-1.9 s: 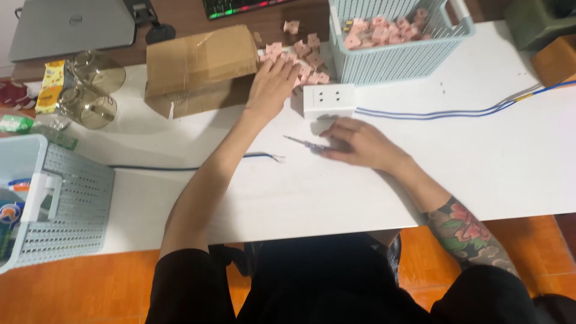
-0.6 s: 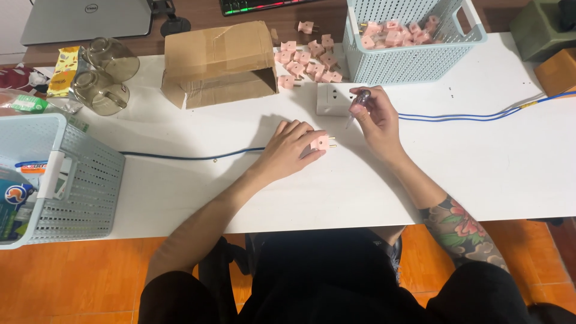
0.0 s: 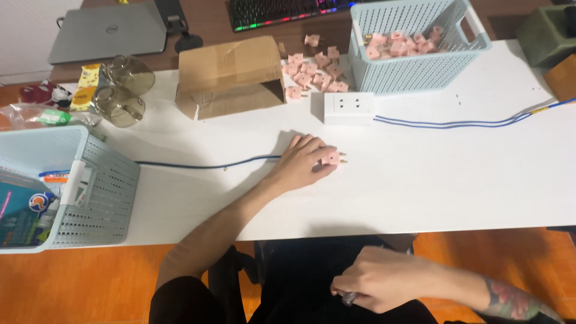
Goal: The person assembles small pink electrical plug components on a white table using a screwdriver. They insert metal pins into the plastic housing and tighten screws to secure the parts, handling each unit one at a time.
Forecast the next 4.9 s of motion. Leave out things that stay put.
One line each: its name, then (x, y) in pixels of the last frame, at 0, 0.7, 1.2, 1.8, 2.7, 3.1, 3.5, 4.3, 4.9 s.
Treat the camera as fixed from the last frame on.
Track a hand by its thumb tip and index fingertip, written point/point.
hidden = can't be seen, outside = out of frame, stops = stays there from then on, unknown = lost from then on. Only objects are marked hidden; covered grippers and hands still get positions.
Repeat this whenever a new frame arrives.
clear-handled screwdriver: (349, 298) hidden hidden (344, 260) (352, 120) (357, 117) (356, 118) (350, 125) (339, 133)
left hand: (332, 167)/(336, 152) (332, 166)/(333, 152) (331, 167)/(332, 152) (331, 162)/(333, 153) (330, 162)/(334, 145) (325, 160)/(330, 150) (331, 167)/(332, 156) (329, 167)/(325, 151) (329, 167)/(322, 153)
right hand: (349, 291)/(343, 293) (323, 238)/(328, 239) (321, 243)/(326, 240) (349, 269)/(336, 267) (350, 121)/(354, 103) (356, 117)/(360, 100) (353, 120)/(357, 103) (346, 129)/(348, 109) (334, 138)/(336, 118)

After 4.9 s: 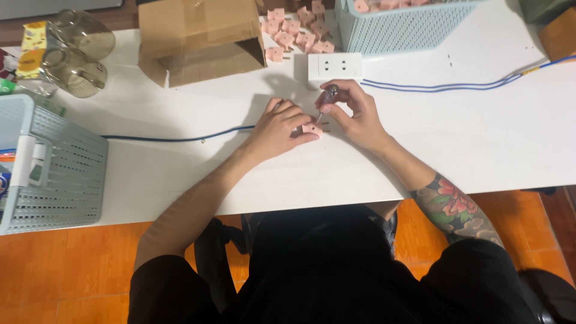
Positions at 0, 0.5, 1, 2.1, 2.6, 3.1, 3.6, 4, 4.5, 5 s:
clear-handled screwdriver: (327, 101) (322, 106) (320, 110) (324, 112) (323, 111) (324, 114) (324, 112) (331, 109) (327, 108) (321, 110)
right hand: (321, 107)/(322, 84) (316, 115)/(318, 94) (310, 118)/(315, 93) (326, 111)/(316, 95) (320, 116)/(315, 97) (327, 111)/(316, 96) (326, 110)/(318, 88) (332, 109)/(335, 87) (327, 115)/(332, 87) (323, 112)/(316, 93)

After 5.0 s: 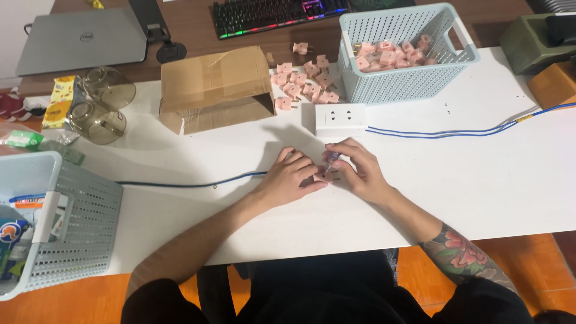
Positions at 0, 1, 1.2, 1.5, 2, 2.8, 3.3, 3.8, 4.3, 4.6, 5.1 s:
right hand: (333, 163)/(327, 146) (331, 160)/(321, 146) (326, 165)/(321, 150) (324, 168)/(317, 148) (325, 168)/(319, 149) (331, 162)/(322, 145) (325, 168)/(320, 148) (332, 162)/(320, 146) (325, 168)/(319, 147) (322, 169)/(317, 149) (328, 165)/(319, 149)

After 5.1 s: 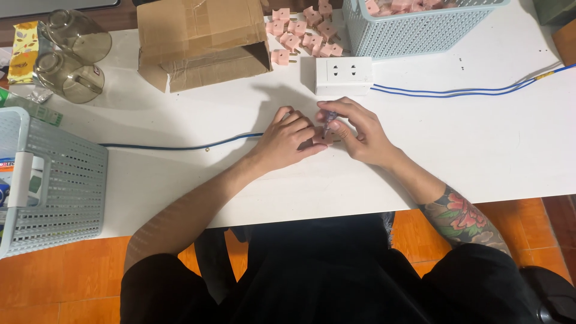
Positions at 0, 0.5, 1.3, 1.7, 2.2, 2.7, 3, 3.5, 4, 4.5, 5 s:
clear-handled screwdriver: (328, 121) (330, 120) (330, 120) (328, 122) (347, 110) (358, 101) (365, 101) (352, 139) (343, 147) (340, 143) (341, 130)
pink two-pin plug: (322, 139) (323, 138) (324, 138) (321, 139) (323, 138) (324, 136) (322, 137) (299, 113) (288, 109) (294, 114) (308, 128)
left hand: (323, 148)/(316, 135) (325, 148)/(318, 136) (324, 149)/(316, 135) (325, 148)/(318, 136) (325, 149)/(319, 135) (322, 137)/(324, 128) (320, 132)/(325, 121) (289, 106)/(297, 99) (280, 101)/(287, 94) (287, 106)/(295, 98) (301, 121)/(307, 111)
right hand: (330, 126)/(320, 106) (327, 127)/(321, 107) (330, 123)/(319, 106) (324, 131)/(317, 109) (353, 108)/(349, 85) (361, 99)/(358, 77) (345, 100)/(354, 68) (327, 140)/(324, 141) (322, 149)/(317, 148) (320, 141)/(316, 139) (314, 143)/(315, 112)

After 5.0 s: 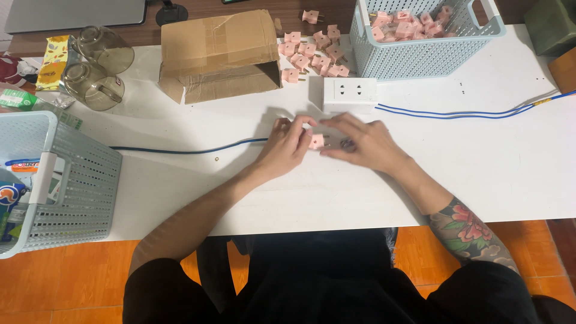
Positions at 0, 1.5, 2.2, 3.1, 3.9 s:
clear-handled screwdriver: (347, 144) (359, 129) (350, 102) (340, 127) (336, 136)
pink two-pin plug: (316, 141) (319, 153) stops
left hand: (310, 134)/(315, 125) (326, 163)/(323, 145) (327, 160)/(324, 148) (327, 158)/(322, 150) (327, 159)/(318, 152)
right hand: (321, 155)/(323, 126) (348, 127)/(343, 118) (344, 111)/(340, 92) (343, 126)/(333, 109) (341, 134)/(332, 122)

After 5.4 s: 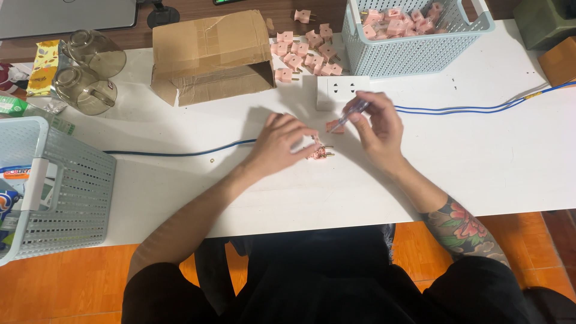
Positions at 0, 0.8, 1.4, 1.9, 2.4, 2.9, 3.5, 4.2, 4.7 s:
clear-handled screwdriver: (351, 113) (337, 112) (329, 112) (335, 114) stops
small pink cord clamp: (315, 138) (303, 134) stops
left hand: (317, 148)/(316, 135) (304, 139)/(309, 125) (280, 134)/(273, 129) (291, 142)/(285, 142) (301, 149)/(297, 146) (299, 146)/(296, 146) (302, 146)/(296, 148) stops
right hand: (351, 114)/(357, 92) (344, 118)/(338, 109) (333, 125)/(336, 114) (307, 143)/(307, 134) (308, 145)/(308, 144) (311, 144)/(312, 138) (314, 144)/(313, 141) (315, 141)/(316, 136) (314, 145)/(312, 134)

